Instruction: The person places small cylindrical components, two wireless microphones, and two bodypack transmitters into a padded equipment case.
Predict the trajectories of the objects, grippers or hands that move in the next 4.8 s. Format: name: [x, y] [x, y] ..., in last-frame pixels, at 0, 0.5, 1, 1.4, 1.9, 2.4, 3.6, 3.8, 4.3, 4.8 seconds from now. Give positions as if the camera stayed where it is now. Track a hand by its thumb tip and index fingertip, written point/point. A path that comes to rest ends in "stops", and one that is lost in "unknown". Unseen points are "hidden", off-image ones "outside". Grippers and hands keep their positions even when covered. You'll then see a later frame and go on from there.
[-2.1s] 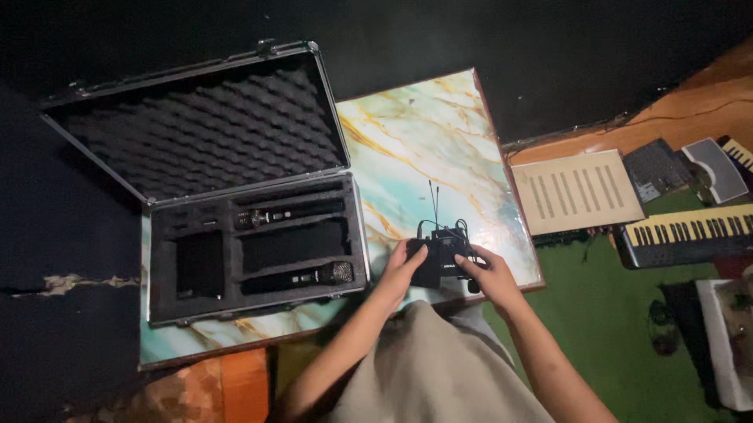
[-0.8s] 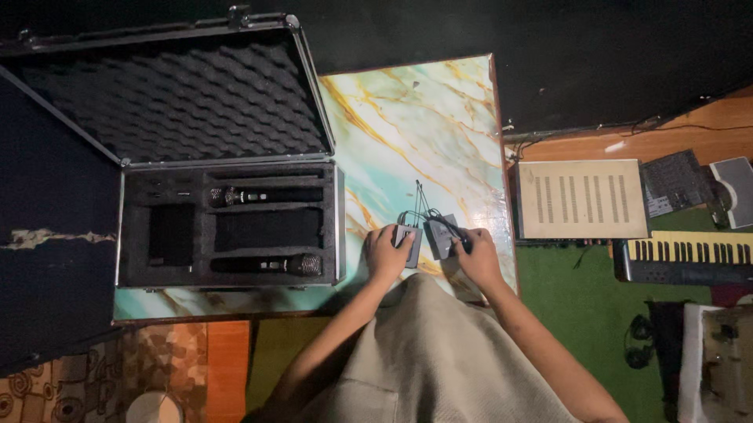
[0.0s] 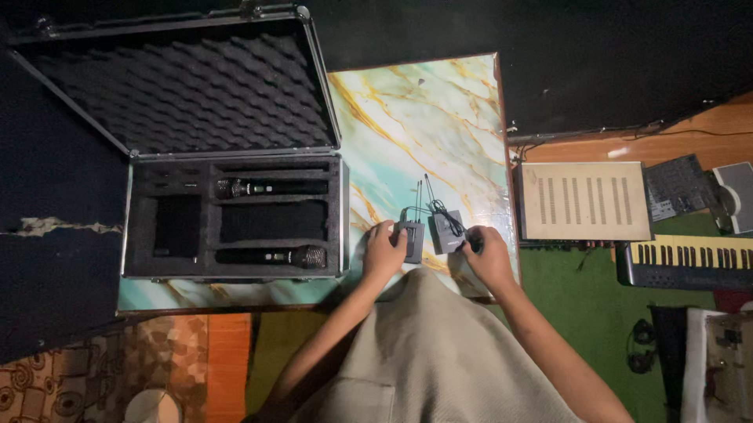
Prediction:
black bodypack transmitter with lavalier mic cable: [409, 242] [416, 238] [418, 235] [406, 230] [399, 227] [394, 233] [406, 232] [405, 231] [409, 232] [414, 244]
left hand: [402, 231]/[391, 221] [417, 240]/[402, 217] [425, 254]/[412, 212] [421, 243]/[401, 211] [404, 231]/[391, 208] [396, 224]/[396, 219] [403, 219]/[410, 210] [401, 217]/[408, 208] [405, 220]/[413, 210] [414, 231]/[422, 223]
right hand: [465, 244]/[471, 232] [439, 245]/[445, 232] [433, 255]/[433, 237] [446, 245]/[461, 217] [447, 247]/[470, 221] [443, 241]/[464, 216] [441, 215]/[436, 215] [444, 214]/[438, 212] [437, 217]/[434, 211] [446, 213]/[440, 202]

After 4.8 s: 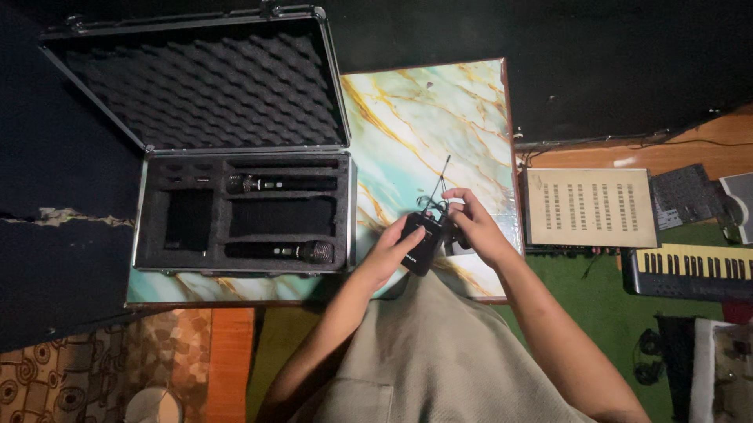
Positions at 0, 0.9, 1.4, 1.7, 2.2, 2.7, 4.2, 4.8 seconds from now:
black bodypack transmitter with lavalier mic cable: [420, 243] [425, 250] [419, 245] [419, 244] [422, 248] [405, 267] [251, 314] [229, 263]
left hand: [421, 230]/[428, 223] [423, 237]/[431, 222] [413, 229]/[419, 211] [416, 229]/[419, 210] [420, 236]/[418, 219] [405, 254]/[403, 235] [245, 305]/[251, 291] [215, 257]/[227, 248]
right hand: [452, 213]/[446, 202] [455, 231]/[439, 211] [447, 233]/[441, 227] [447, 228]/[436, 224] [455, 227]/[442, 221] [433, 252]/[422, 239] [291, 311]/[269, 281] [240, 259]/[240, 236]

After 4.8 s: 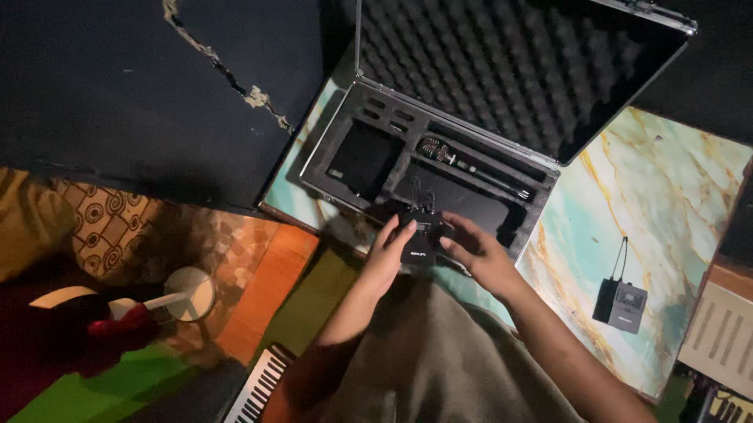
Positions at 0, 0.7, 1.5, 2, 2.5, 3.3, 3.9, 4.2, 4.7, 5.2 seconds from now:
black bodypack transmitter with lavalier mic cable: [420, 239] [434, 194] [451, 166] [449, 155] [446, 149] stops
left hand: [410, 227]/[408, 216] [438, 186]/[442, 174] [462, 172]/[465, 160] [457, 151]/[470, 139] [448, 168]/[460, 142] [439, 166]/[439, 151] [438, 177]/[444, 171] [449, 187]/[452, 173] [454, 202]/[458, 172] [452, 184]/[457, 167]
right hand: [446, 245]/[446, 218] [450, 211]/[468, 192] [461, 173]/[456, 187] [453, 181]/[466, 174] [473, 191]/[485, 165] [481, 170]/[484, 159] [481, 165]/[480, 160] [477, 170]/[475, 162] stops

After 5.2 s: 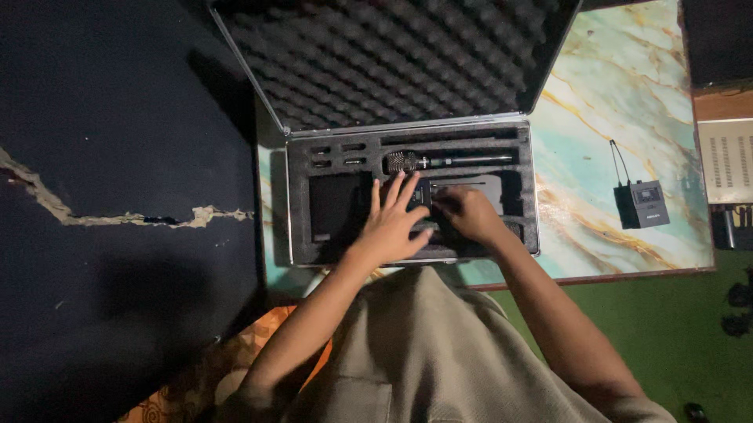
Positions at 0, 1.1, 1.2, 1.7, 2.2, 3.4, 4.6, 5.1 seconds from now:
black bodypack transmitter with lavalier mic cable: [408, 194] [339, 190] stops
left hand: [426, 231]/[424, 211] [404, 204]/[402, 175] [400, 202]/[394, 169] [350, 210]/[331, 160] [354, 239]/[343, 184] outside outside outside
right hand: [441, 206]/[440, 196] [467, 200]/[471, 178] [469, 204]/[474, 179] [502, 218]/[518, 159] [507, 257]/[534, 204] outside outside outside

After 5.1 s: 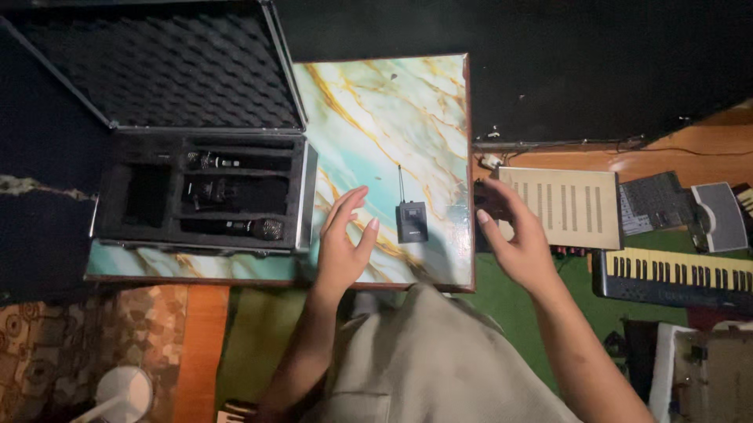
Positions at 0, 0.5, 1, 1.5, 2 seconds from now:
black bodypack transmitter with antenna: [412, 222] [412, 222] [417, 194] [417, 204] [402, 258]
left hand: [374, 223]/[364, 193] [397, 209]/[391, 200] [409, 203]/[398, 182] [407, 220]/[392, 185] [391, 278]/[371, 243]
right hand: [481, 217]/[488, 182] [437, 210]/[437, 191] [428, 202]/[429, 179] [435, 218]/[437, 182] [423, 272]/[420, 233]

